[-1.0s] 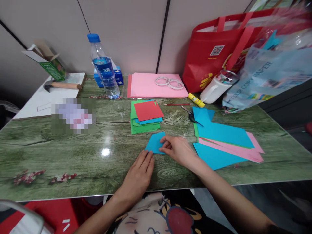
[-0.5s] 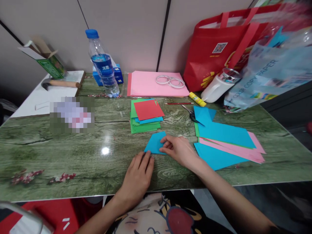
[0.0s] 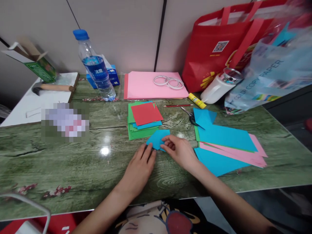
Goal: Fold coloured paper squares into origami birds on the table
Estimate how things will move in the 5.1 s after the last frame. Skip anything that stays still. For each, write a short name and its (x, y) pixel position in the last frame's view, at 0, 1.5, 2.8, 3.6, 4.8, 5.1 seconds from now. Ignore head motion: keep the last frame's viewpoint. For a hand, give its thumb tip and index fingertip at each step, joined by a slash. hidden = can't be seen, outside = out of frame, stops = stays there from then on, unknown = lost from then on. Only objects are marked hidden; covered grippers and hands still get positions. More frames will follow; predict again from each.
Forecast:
left hand: (153, 162)/(156, 152) (151, 149)/(154, 149) (148, 165)/(154, 155) (145, 163)/(153, 151) (150, 166)/(155, 153) (149, 165)/(155, 153)

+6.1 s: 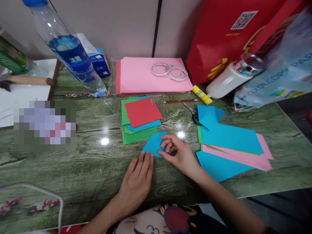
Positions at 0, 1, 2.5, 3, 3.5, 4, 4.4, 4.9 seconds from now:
blue folded origami paper: (155, 145) (155, 145) (158, 146) (165, 158) (160, 170) (158, 169) (156, 169) (155, 171)
left hand: (146, 173)/(153, 158) (155, 170)/(154, 157) (170, 190)/(160, 156) (159, 201)/(164, 168) (146, 185)/(153, 168) (148, 179)/(151, 167) (150, 173)/(153, 157) (149, 172)/(153, 156)
right hand: (160, 152)/(161, 140) (161, 153)/(162, 136) (173, 158)/(175, 147) (174, 147)/(176, 147) (162, 155)/(161, 153) (163, 157)/(158, 152) (165, 159)/(161, 152) (164, 169)/(155, 156)

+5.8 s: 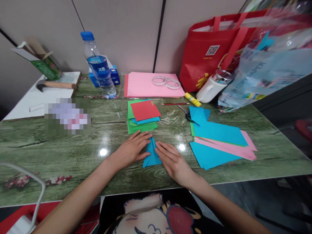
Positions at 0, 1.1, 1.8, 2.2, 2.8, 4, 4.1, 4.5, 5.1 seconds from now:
left hand: (150, 155)/(153, 143) (150, 155)/(150, 148) (150, 155)/(151, 148) (149, 154)/(150, 149) (150, 155)/(152, 146) (148, 152)/(150, 148) (149, 153)/(151, 147) (149, 153)/(151, 146) (149, 153)/(154, 146)

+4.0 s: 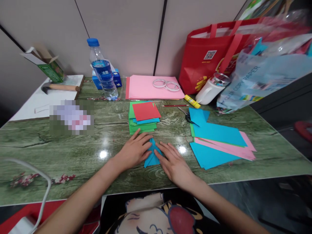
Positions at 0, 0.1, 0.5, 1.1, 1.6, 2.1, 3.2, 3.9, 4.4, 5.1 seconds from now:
left hand: (150, 152)/(151, 148) (150, 153)/(152, 147) (150, 153)/(152, 146) (150, 153)/(155, 146) (150, 152)/(155, 147) (149, 152)/(154, 146) (158, 178)/(155, 165) (149, 165)/(152, 162) (153, 161)/(155, 159) (152, 152)/(153, 149)
right hand: (163, 162)/(154, 153) (163, 162)/(154, 153) (163, 161)/(153, 152) (160, 161)/(154, 152) (163, 151)/(160, 153) (175, 171)/(167, 168) (160, 154)/(159, 151) (159, 161)/(158, 160) (162, 161)/(159, 160) (162, 162)/(158, 160)

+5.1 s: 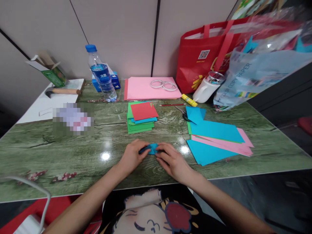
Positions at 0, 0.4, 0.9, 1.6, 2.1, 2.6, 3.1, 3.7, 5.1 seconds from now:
left hand: (149, 150)/(151, 147) (148, 158)/(150, 156) (147, 156)/(151, 155) (151, 152)/(148, 155) (150, 151)/(148, 151) (149, 149)/(147, 133) (146, 147)/(138, 137) (154, 161)/(155, 158) (140, 149)/(145, 150)
right hand: (159, 158)/(155, 157) (161, 160)/(155, 158) (159, 158)/(154, 156) (156, 152)/(155, 153) (156, 151)/(156, 152) (155, 151)/(154, 151) (154, 157)/(154, 153) (156, 155)/(153, 153) (158, 149)/(155, 142)

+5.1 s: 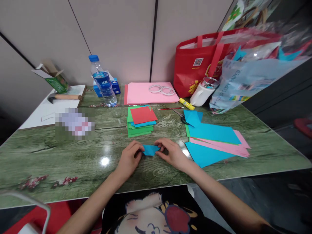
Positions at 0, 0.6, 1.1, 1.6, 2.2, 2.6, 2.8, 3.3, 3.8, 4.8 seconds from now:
blue folded origami paper: (151, 150) (147, 153) (146, 156) (147, 152) (149, 151) (151, 148) (151, 147) (149, 147) (148, 151) (147, 147)
left hand: (140, 152)/(145, 152) (143, 158)/(145, 157) (144, 162)/(146, 158) (142, 158)/(145, 158) (140, 154)/(146, 154) (140, 159)/(150, 155) (141, 154)/(148, 150) (147, 161)/(144, 152) (148, 160)/(148, 156) (144, 150)/(145, 151)
right hand: (158, 152)/(154, 145) (155, 154)/(146, 149) (153, 160)/(145, 155) (151, 160)/(148, 149) (151, 158)/(148, 147) (153, 158)/(151, 143) (154, 151)/(151, 145) (155, 152)/(153, 139) (153, 156)/(148, 143) (152, 153)/(153, 141)

